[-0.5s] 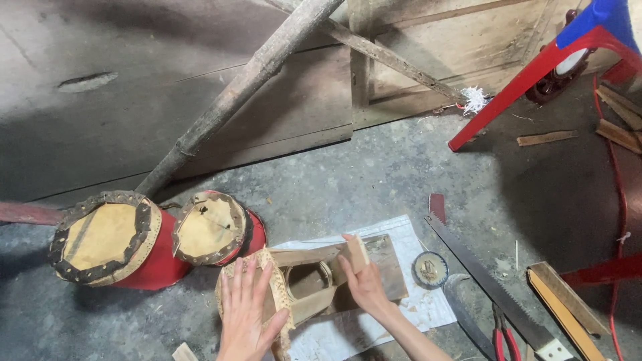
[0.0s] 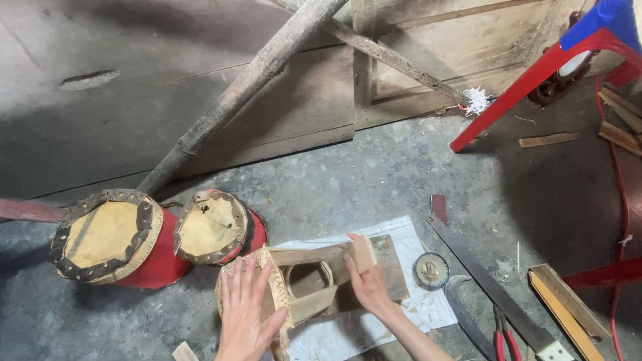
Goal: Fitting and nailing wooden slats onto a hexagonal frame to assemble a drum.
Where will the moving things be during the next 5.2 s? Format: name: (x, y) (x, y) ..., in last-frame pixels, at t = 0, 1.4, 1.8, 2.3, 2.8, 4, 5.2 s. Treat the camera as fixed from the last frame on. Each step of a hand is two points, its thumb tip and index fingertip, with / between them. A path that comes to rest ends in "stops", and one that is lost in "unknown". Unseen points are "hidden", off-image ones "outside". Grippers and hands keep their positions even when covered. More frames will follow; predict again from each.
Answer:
hexagonal wooden drum frame: (273, 294) (297, 287) (301, 284) (301, 282) (294, 283) (254, 303) (257, 306)
pale wooden slat: (359, 263) (376, 262) (379, 260) (379, 259) (353, 271) (313, 288) (309, 294)
left hand: (286, 309)/(267, 264) (334, 301)/(315, 254) (333, 301)/(316, 254) (334, 300)/(316, 254) (329, 301)/(312, 254) (276, 318)/(264, 270) (282, 325)/(271, 277)
right hand: (347, 257)/(348, 234) (374, 257)/(378, 235) (383, 256)/(379, 258) (382, 259)/(380, 266) (353, 282)/(344, 246) (289, 310)/(289, 262) (291, 323)/(288, 268)

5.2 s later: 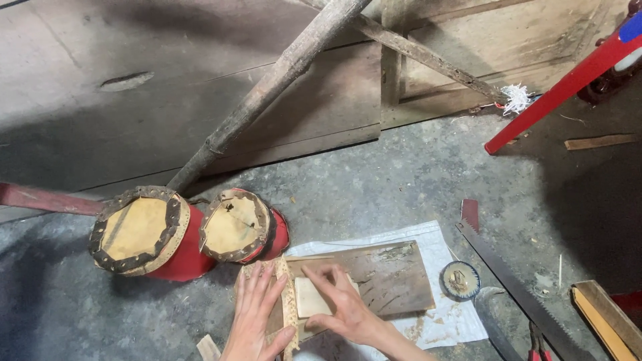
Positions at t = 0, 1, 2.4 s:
pale wooden slat: (323, 297) (322, 298) (330, 310)
left hand: (295, 327)/(286, 277) (301, 318)/(283, 276) (325, 329)/(298, 278)
right hand: (303, 324)/(303, 269) (308, 325)/(303, 279) (334, 331)/(319, 293)

